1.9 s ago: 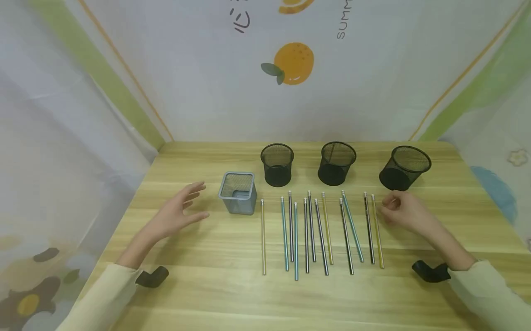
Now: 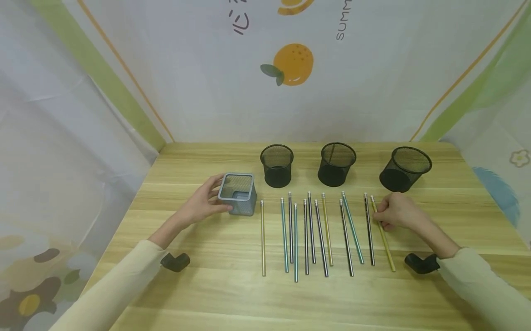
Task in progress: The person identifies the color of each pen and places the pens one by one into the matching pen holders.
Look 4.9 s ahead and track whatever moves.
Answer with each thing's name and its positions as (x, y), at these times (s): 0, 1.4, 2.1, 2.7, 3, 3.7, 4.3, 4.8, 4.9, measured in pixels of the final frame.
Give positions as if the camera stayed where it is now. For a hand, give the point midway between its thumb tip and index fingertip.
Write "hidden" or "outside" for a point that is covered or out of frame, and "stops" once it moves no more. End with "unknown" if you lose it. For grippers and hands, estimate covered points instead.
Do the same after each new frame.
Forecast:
yellow pencil: (383, 234) (388, 236) (387, 226) (385, 212) (386, 206) (386, 193) (391, 189) (396, 184) (397, 184)
right hand: (375, 219) (376, 218) (378, 207) (382, 194) (384, 191) (387, 184) (394, 182) (400, 177) (401, 177)

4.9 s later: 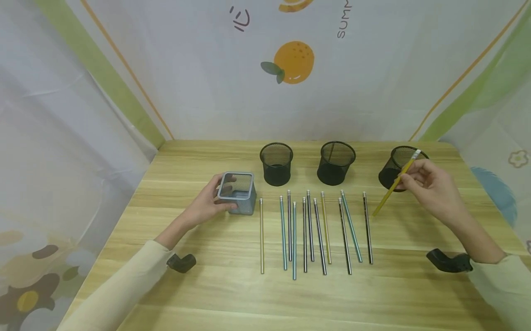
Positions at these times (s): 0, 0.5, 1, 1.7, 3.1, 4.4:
yellow pencil: (397, 183) (401, 180) (414, 170) (430, 152) (432, 148) (396, 160)
right hand: (400, 177) (404, 173) (418, 166) (436, 147) stops

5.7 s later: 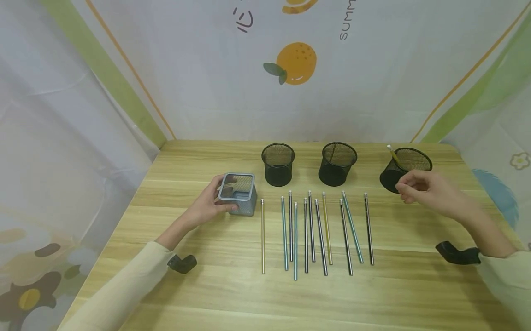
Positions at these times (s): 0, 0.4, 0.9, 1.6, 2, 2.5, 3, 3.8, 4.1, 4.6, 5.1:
black pencil: (369, 229) (369, 229) (369, 229) (369, 229) (372, 230) (376, 230) (379, 226) (377, 209) (377, 199) (374, 178) (376, 148)
right hand: (396, 189) (384, 194) (373, 200) (362, 211) (364, 211) (368, 211) (369, 205) (373, 187) (375, 178) (378, 162) (383, 135)

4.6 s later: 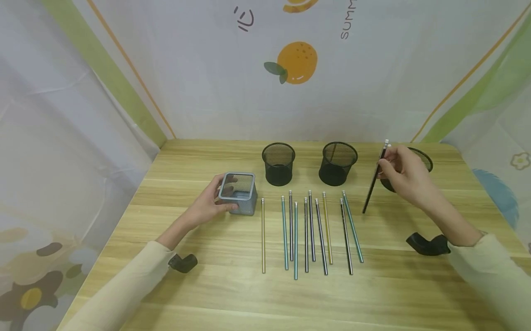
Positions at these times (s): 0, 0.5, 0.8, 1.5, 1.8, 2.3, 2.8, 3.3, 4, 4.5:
black pencil: (375, 177) (377, 147) (375, 134) (365, 129) (358, 137) (353, 150) (346, 170) stops
right hand: (379, 161) (384, 134) (380, 120) (370, 114) (362, 122) (355, 137) (357, 135) (368, 142) (371, 159) (370, 169)

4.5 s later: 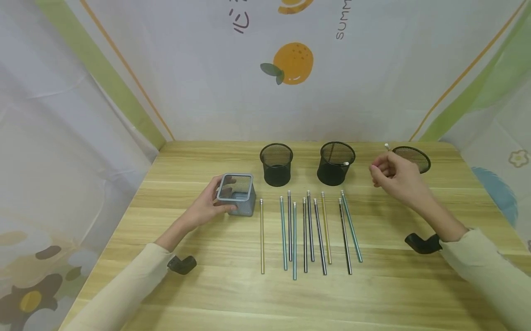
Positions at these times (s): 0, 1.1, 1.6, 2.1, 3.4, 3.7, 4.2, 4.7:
teal pencil: (352, 226) (352, 226) (352, 226) (352, 226) (358, 224) (359, 220) (357, 213) (351, 203)
right hand: (368, 168) (360, 188) (352, 200) (344, 208) (350, 206) (352, 202) (353, 195) (351, 186)

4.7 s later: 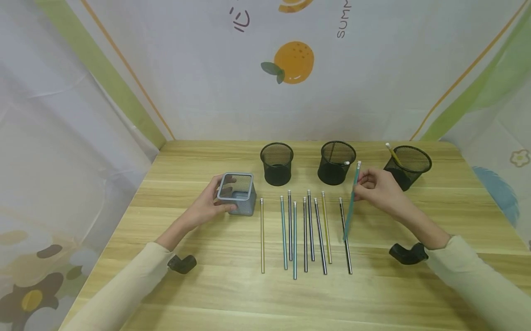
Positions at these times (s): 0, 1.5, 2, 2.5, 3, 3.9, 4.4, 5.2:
teal pencil: (352, 202) (316, 172) (302, 157) (302, 151) (299, 141) (286, 144) (282, 151) (283, 170)
right hand: (352, 186) (317, 163) (301, 150) (300, 143) (297, 133) (284, 137) (278, 146) (292, 149)

